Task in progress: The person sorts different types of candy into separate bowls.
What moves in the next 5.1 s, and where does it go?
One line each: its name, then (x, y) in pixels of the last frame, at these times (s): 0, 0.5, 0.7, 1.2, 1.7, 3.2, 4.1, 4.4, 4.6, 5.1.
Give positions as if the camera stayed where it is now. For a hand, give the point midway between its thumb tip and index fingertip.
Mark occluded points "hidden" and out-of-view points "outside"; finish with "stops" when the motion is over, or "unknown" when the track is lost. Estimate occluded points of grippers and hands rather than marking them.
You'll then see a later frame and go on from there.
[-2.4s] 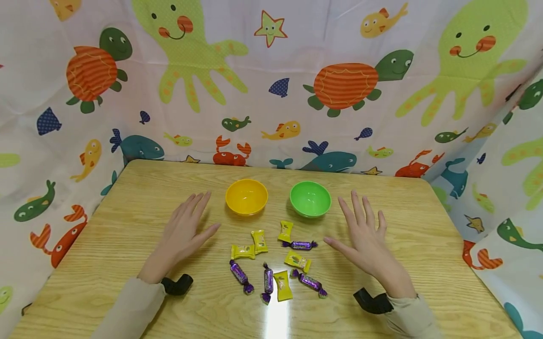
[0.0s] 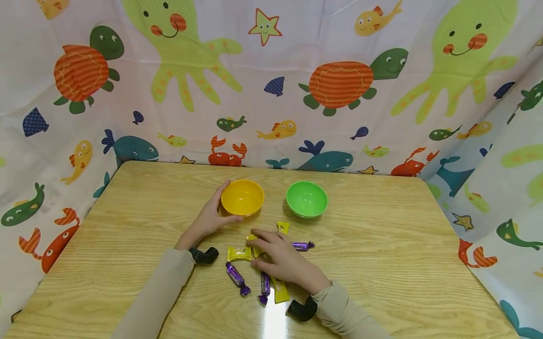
yellow wrapped candy: (255, 244) (257, 244) (257, 244) (260, 246) (260, 231) (240, 209) stops
right hand: (252, 251) (257, 249) (259, 248) (261, 245) (262, 231) (247, 209) (251, 207) (248, 225) (243, 241) (239, 256)

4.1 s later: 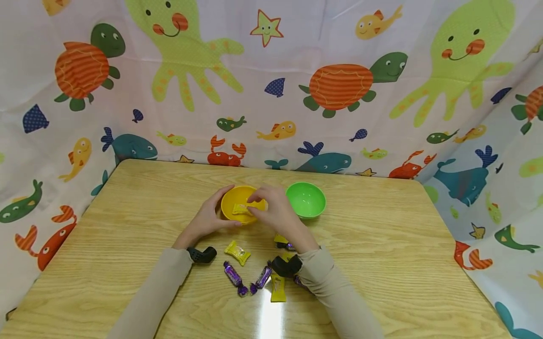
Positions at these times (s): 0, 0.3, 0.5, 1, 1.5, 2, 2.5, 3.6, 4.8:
yellow wrapped candy: (238, 252) (238, 252) (238, 252) (236, 252) (237, 252) (239, 249) (240, 223) (239, 216) (241, 217)
right hand: (250, 207) (246, 225) (242, 240) (237, 256) (241, 253) (243, 250) (244, 225) (244, 215) (274, 213)

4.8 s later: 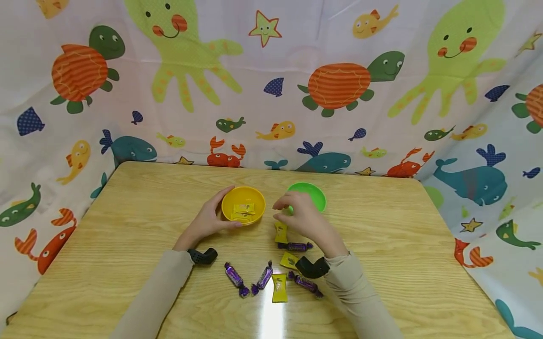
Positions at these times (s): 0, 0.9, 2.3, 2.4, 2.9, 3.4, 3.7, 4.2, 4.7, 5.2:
yellow wrapped candy: (281, 233) (280, 233) (272, 235) (272, 232) (260, 211) (241, 203) stops
right hand: (275, 212) (285, 227) (277, 234) (276, 233) (265, 213) (246, 203) (244, 205) (246, 206) (262, 208) (290, 230)

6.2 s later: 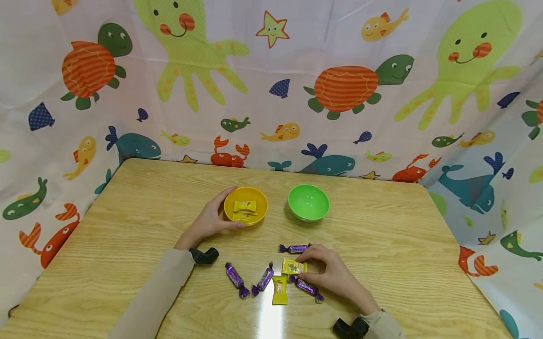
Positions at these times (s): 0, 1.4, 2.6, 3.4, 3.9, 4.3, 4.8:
yellow wrapped candy: (294, 267) (287, 229) (244, 215) stops
right hand: (299, 268) (289, 230) (250, 215) (254, 211) (269, 232) (276, 257) (278, 290)

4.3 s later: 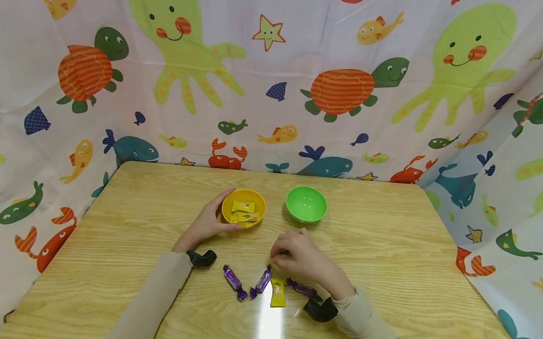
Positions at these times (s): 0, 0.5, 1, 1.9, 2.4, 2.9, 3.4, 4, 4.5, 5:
yellow wrapped candy: (277, 292) (277, 293) (276, 291) (276, 291) (274, 293) (273, 291) (272, 289) (272, 273) (260, 226) (243, 208)
right hand: (273, 260) (276, 292) (277, 292) (279, 293) (278, 291) (276, 291) (278, 289) (276, 272) (264, 230) (256, 212)

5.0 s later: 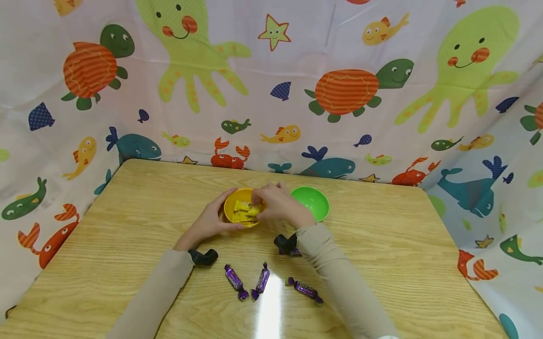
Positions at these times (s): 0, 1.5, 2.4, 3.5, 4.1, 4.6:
purple twist-wrapped candy: (262, 281) (262, 281) (262, 281) (270, 290) (292, 242) (313, 197)
left hand: (242, 205) (243, 206) (242, 200) (301, 193) (304, 204) (307, 205)
right hand: (258, 212) (275, 222) (267, 271) (271, 291) (294, 242) (313, 199)

